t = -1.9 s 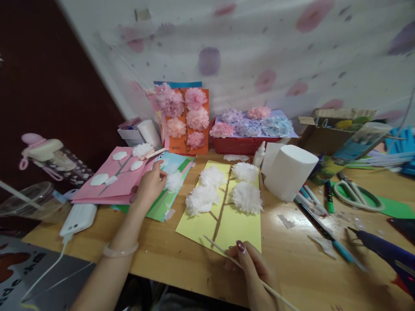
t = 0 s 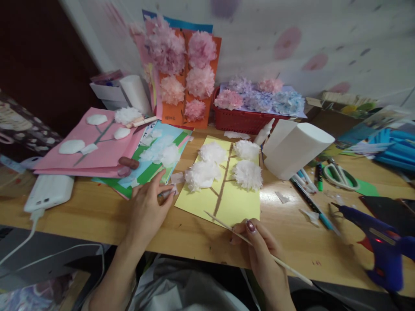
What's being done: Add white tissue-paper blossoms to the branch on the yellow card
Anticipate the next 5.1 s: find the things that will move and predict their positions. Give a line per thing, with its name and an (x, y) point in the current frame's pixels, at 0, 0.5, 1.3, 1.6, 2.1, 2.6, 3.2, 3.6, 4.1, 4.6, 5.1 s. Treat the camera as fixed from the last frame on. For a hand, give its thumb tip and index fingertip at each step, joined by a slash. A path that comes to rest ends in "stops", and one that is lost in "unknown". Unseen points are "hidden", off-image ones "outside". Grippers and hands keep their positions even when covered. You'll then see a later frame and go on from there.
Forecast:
wooden stick: (258, 248) (260, 243) (258, 242) (259, 242) (262, 242) (261, 246) (263, 246) (263, 247) (263, 247) (247, 220) (231, 227)
white tissue square: (166, 194) (192, 200) (207, 211) (207, 212) (203, 211) (206, 213) (206, 214) (206, 215) (203, 211) (198, 184) (199, 183)
left hand: (173, 191)/(167, 169) (191, 195)/(177, 181) (207, 203)/(202, 191) (210, 208)/(201, 190) (203, 198)/(200, 192) (209, 209)/(207, 195) (209, 207)/(202, 193) (211, 212)/(207, 196) (206, 207)/(198, 194) (200, 187)/(189, 168) (199, 183)/(193, 166)
right hand: (248, 224)/(234, 235) (256, 221)/(240, 232) (258, 221)/(243, 236) (260, 221)/(243, 234) (267, 222)/(249, 235) (264, 225)/(246, 240) (269, 225)/(248, 239) (270, 226)/(249, 242) (269, 227)/(248, 242) (250, 207)/(231, 210) (229, 211)/(214, 212)

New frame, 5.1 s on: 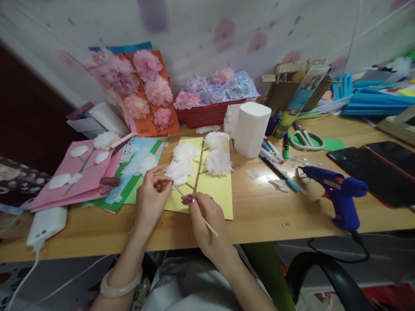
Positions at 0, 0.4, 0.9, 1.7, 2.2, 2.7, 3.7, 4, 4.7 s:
wooden stick: (196, 212) (189, 208) (178, 181) (216, 200) (207, 210) (201, 203) (206, 203) (205, 203) (201, 201)
white tissue square: (137, 211) (137, 211) (137, 211) (143, 213) (140, 202) (168, 199) (171, 203) stops
left hand: (171, 182)/(164, 169) (169, 183)/(163, 170) (167, 218)/(180, 208) (140, 210)/(142, 206) (143, 200)/(142, 201) (175, 195)/(175, 196) (178, 203)/(176, 186) stops
right hand: (191, 199)/(182, 203) (186, 196)/(178, 203) (172, 160)/(172, 185) (214, 174)/(202, 196) (212, 189)/(195, 202) (180, 200)/(194, 207) (185, 204)/(198, 206) (182, 203)/(196, 205) (200, 198)/(190, 203)

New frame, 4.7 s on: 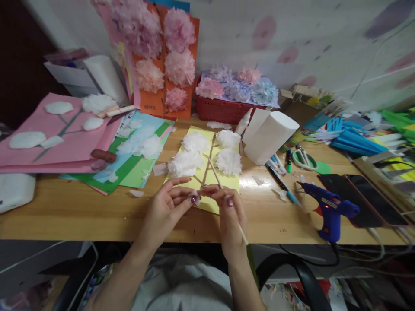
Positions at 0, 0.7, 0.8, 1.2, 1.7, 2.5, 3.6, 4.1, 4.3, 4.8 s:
wooden stick: (228, 200) (245, 212) (245, 212) (244, 211) (243, 202) (217, 195) (236, 179) (241, 192) (243, 197) (247, 207)
white tissue square: (196, 199) (196, 201) (196, 201) (194, 199) (184, 174) (183, 170) hidden hidden hidden hidden
white tissue square: hidden hidden hidden hidden hidden hidden hidden hidden (140, 143) (175, 169)
left hand: (200, 198)/(189, 181) (201, 199)/(190, 182) (200, 199)/(191, 181) (198, 197)/(187, 181) (185, 177)/(173, 160) (182, 170)/(179, 152) (161, 191)/(172, 189) (146, 154)/(148, 142) (144, 153)/(147, 138) (174, 169)/(162, 156)
right hand: (230, 197)/(213, 200) (282, 195)/(250, 223) (282, 195)/(251, 225) (282, 197)/(248, 225) (270, 191)/(230, 207) (226, 182)/(200, 196) (242, 149)/(221, 185) unknown

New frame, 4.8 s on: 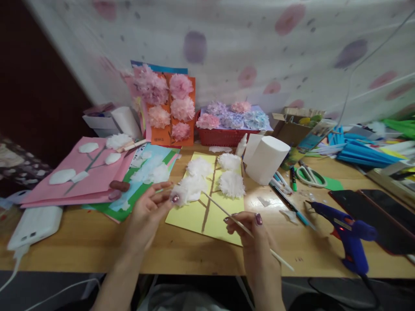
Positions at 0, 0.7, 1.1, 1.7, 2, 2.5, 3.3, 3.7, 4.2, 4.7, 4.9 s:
wooden stick: (248, 231) (244, 243) (244, 244) (249, 240) (251, 244) (244, 246) (228, 221) (220, 217) (216, 214) (233, 217) (244, 225)
white tissue square: (179, 195) (201, 211) (201, 214) (203, 224) (203, 226) (196, 224) (195, 195) (194, 194) hidden hidden hidden
left hand: (178, 195)/(168, 184) (204, 207)/(194, 194) (204, 213)/(196, 196) (206, 224)/(199, 201) (205, 226)/(200, 203) (200, 220)/(191, 202) (194, 193)/(191, 171) (191, 190)/(191, 171) (182, 219)/(188, 214) (177, 222)/(185, 221) (159, 202)/(163, 199)
right hand: (257, 214)/(236, 219) (255, 228)/(238, 238) (255, 231)/(236, 240) (261, 224)/(246, 239) (264, 225)/(248, 244) (259, 228)/(239, 242) (227, 205)/(217, 220) (220, 203)/(211, 217) (212, 197)/(207, 215) (232, 197)/(220, 213) (245, 205)/(229, 217)

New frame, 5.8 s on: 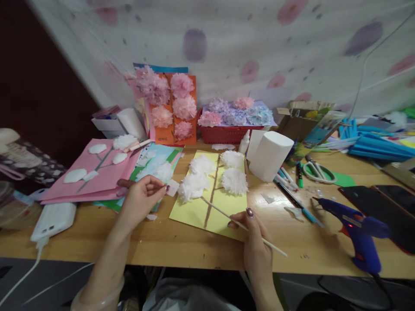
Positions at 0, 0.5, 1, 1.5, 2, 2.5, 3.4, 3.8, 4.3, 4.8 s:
wooden stick: (244, 226) (248, 235) (245, 237) (243, 238) (247, 242) (245, 241) (235, 226) (219, 221) (212, 220) (209, 225)
white tissue square: (172, 187) (198, 204) (200, 210) (198, 212) (198, 213) (196, 216) (188, 195) (187, 194) hidden hidden
left hand: (169, 189)/(161, 188) (200, 207)/(190, 194) (198, 209)/(191, 194) (198, 213)/(189, 195) (198, 213)/(190, 197) (196, 210)/(191, 198) (190, 195)/(183, 184) (189, 195)/(184, 183) (184, 204)/(180, 189) (183, 205)/(179, 188)
right hand: (248, 210)/(233, 220) (257, 221)/(241, 231) (256, 224)/(238, 234) (263, 228)/(243, 240) (263, 228)/(245, 241) (258, 227)/(241, 240) (238, 210)/(225, 223) (219, 206)/(208, 218) (208, 204)/(203, 220) (204, 208)/(201, 226)

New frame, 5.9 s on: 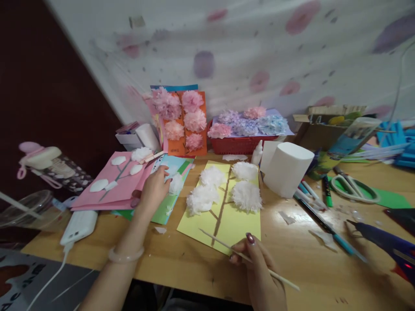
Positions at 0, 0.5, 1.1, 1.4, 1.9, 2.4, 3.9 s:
wooden stick: (250, 260) (249, 261) (245, 261) (244, 261) (252, 256) (257, 266) (262, 273)
white tissue square: hidden hidden (173, 196) (172, 187) (196, 225) (208, 237) (206, 239)
left hand: (167, 180)/(169, 170) (164, 174)/(164, 165) (168, 196)/(172, 182) (167, 195)/(172, 181) (196, 224)/(187, 204) (212, 237)/(206, 213) (208, 234)/(203, 218)
right hand: (249, 238)/(235, 252) (248, 241)/(235, 254) (241, 239)/(232, 255) (241, 240)/(231, 255) (260, 243)/(247, 251) (269, 249)/(255, 267) (276, 255)/(261, 273)

